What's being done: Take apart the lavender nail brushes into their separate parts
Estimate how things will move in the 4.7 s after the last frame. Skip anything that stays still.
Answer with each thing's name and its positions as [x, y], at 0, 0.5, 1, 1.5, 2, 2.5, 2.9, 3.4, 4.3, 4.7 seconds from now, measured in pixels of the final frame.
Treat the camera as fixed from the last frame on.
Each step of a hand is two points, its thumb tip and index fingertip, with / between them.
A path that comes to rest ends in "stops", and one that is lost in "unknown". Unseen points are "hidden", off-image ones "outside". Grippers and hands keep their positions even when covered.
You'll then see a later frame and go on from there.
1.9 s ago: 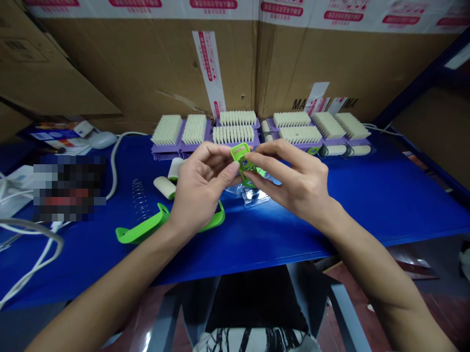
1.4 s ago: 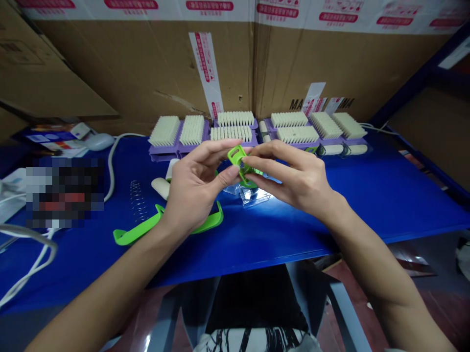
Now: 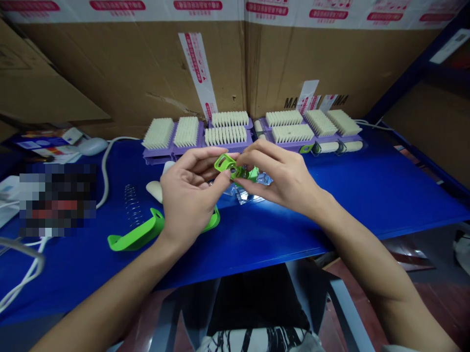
small green slotted plastic plate: [230, 167] [225, 166] [226, 163] [230, 164] [228, 160] [227, 164] [232, 169] [232, 168] [225, 164] [219, 166]
left hand: [245, 169]/[227, 151] [234, 165]/[229, 154] [238, 167]/[225, 152] [227, 160]/[216, 161] [239, 166]/[226, 146] [240, 165]/[227, 144] [245, 174]/[234, 153] [250, 173]/[236, 153] [246, 174]/[225, 150] [227, 167]/[215, 153]
right hand: [235, 178]/[235, 168] [233, 178]/[227, 171] [238, 173]/[229, 163] [238, 171]/[226, 159] [240, 168]/[230, 161] [239, 172]/[232, 166] [246, 179]/[236, 178] [246, 177]/[232, 171] [242, 175]/[233, 168] [236, 171]/[224, 162]

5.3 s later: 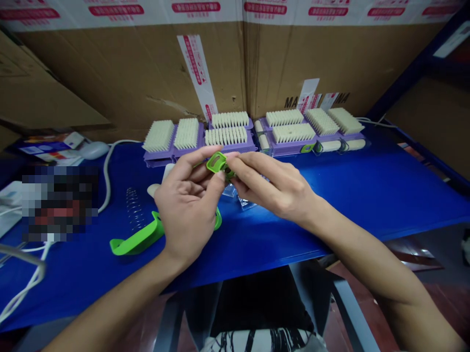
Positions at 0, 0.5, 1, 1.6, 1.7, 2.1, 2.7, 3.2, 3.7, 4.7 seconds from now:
small green slotted plastic plate: [221, 165] [225, 166] [225, 162] [233, 177] [234, 182] [237, 190] [235, 191] [236, 188] [235, 188] [230, 178]
long metal coil spring: [235, 171] [238, 169] [238, 166] [234, 135] [252, 146] [288, 173] [295, 182] [289, 174] [288, 173] [276, 178]
left hand: [232, 167]/[221, 150] [239, 170]/[219, 155] [235, 165]/[219, 149] [236, 179]/[228, 159] [239, 185]/[231, 163] [246, 192]/[237, 168] [248, 186]/[242, 173] [248, 179]/[250, 166] [245, 186]/[246, 166] [239, 179]/[243, 159]
right hand: [239, 177]/[223, 164] [237, 172]/[227, 159] [230, 175]/[227, 163] [233, 186]/[231, 150] [235, 193]/[226, 155] [237, 201]/[240, 186] [239, 198]/[236, 185] [235, 194]/[236, 181] [230, 192]/[234, 180] [231, 179]/[238, 168]

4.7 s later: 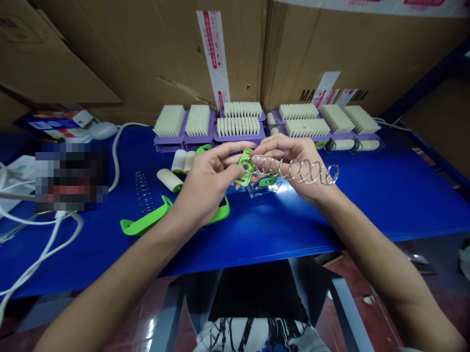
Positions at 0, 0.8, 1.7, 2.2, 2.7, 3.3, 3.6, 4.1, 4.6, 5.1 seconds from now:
small green slotted plastic plate: [245, 167] [246, 152] [250, 148] [254, 142] [250, 141] [264, 153] [260, 156] [256, 156] [260, 156] [253, 155]
long metal coil spring: [294, 170] [287, 175] [286, 199] [275, 186] [267, 182] [240, 155] [234, 155] [244, 178] [278, 200] [256, 213]
left hand: [254, 169]/[259, 149] [252, 160]/[255, 131] [250, 153]/[254, 138] [251, 151]/[256, 135] [247, 147]/[250, 134] [264, 172]/[277, 143] [260, 168]/[268, 143] [252, 164]/[267, 141] [253, 164]/[267, 151] [253, 162]/[254, 144]
right hand: [250, 167]/[254, 158] [251, 156]/[253, 153] [256, 160]/[265, 159] [258, 151]/[259, 158] [251, 169]/[251, 157] [267, 164]/[278, 152] [259, 165]/[274, 158] [254, 164]/[260, 170] [252, 172]/[258, 172] [253, 161]/[266, 155]

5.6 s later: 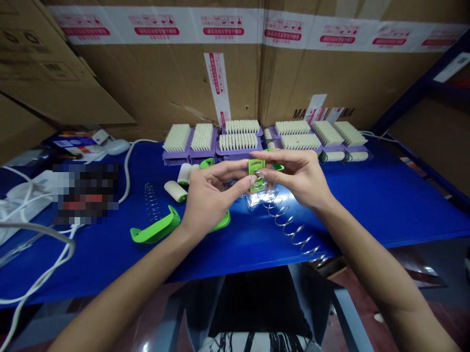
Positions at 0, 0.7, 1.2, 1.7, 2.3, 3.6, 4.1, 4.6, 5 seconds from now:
small green slotted plastic plate: [257, 175] [254, 173] [254, 170] [256, 174] [252, 176] [247, 180] [243, 179] [249, 189] [252, 193]
long metal coil spring: [289, 225] [250, 212] [261, 226] [269, 234] [281, 231] [250, 162] [261, 145] [272, 156] [279, 163]
left hand: [266, 181]/[256, 162] [260, 174]/[255, 148] [263, 180]/[259, 153] [258, 177]/[259, 161] [260, 176]/[254, 158] [258, 169]/[247, 162] [259, 171]/[245, 167] [267, 181]/[251, 180] [271, 186]/[252, 184]
right hand: [253, 175]/[249, 155] [253, 174]/[252, 155] [252, 181]/[264, 161] [255, 184]/[266, 170] [252, 184]/[258, 167] [244, 168]/[248, 165] [242, 189]/[243, 177] [249, 198]/[249, 189] [253, 197]/[255, 192]

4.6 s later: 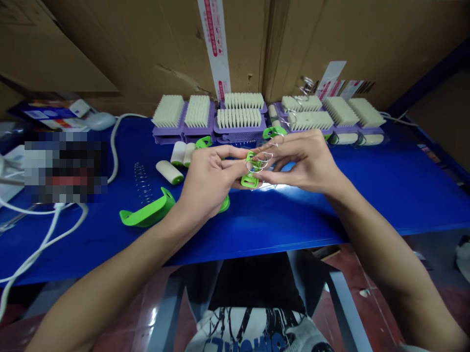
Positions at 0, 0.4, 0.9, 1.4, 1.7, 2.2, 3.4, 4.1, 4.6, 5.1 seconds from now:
small green slotted plastic plate: [252, 170] [255, 174] [255, 171] [253, 174] [254, 177] [255, 170] [256, 149] [257, 159] [260, 163] [260, 165]
long metal coil spring: [281, 129] [290, 138] [220, 91] [224, 113] [261, 115] [246, 107] [246, 74] [263, 88] [267, 86] [276, 89]
left hand: [275, 159]/[255, 160] [279, 165]/[256, 164] [274, 162]/[255, 156] [272, 165]/[253, 166] [273, 173]/[257, 168] [269, 164]/[264, 155] [267, 155]/[255, 136] [268, 160]/[257, 140] [273, 167]/[261, 145] [272, 167]/[263, 147]
right hand: [252, 180]/[252, 169] [256, 179]/[259, 174] [253, 182]/[256, 169] [258, 171]/[253, 162] [273, 171]/[267, 188] [268, 171]/[264, 177] [258, 161]/[258, 162] [261, 168]/[260, 167] [269, 170]/[264, 177] [267, 170]/[260, 176]

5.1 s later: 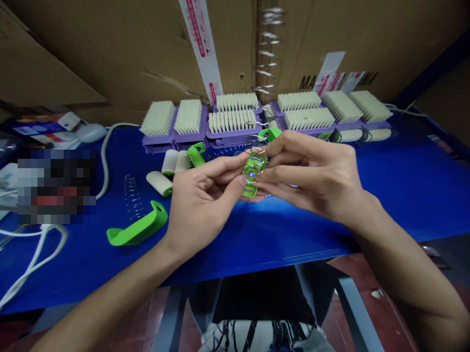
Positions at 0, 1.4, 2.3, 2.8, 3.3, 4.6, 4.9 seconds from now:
small green slotted plastic plate: [253, 175] [252, 183] [245, 163] [250, 157] [176, 107] [232, 150] [240, 157]
long metal coil spring: [264, 88] [211, 113] [262, 103] [240, 88] [151, 25] [228, 205] [261, 200]
green U-shaped plastic bracket: [271, 134] [271, 134] [271, 134] [271, 134] [271, 134] [252, 152] [250, 144]
left hand: [266, 177]/[256, 154] [263, 181]/[256, 168] [266, 178]/[256, 150] [257, 161]/[254, 161] [185, 112]/[185, 106] [231, 157]/[232, 144] [240, 167]/[229, 136]
right hand: [261, 180]/[254, 187] [246, 187]/[264, 171] [243, 171]/[252, 153] [242, 171]/[253, 154] [220, 207]/[219, 194] [253, 152]/[238, 131] [248, 160]/[236, 140]

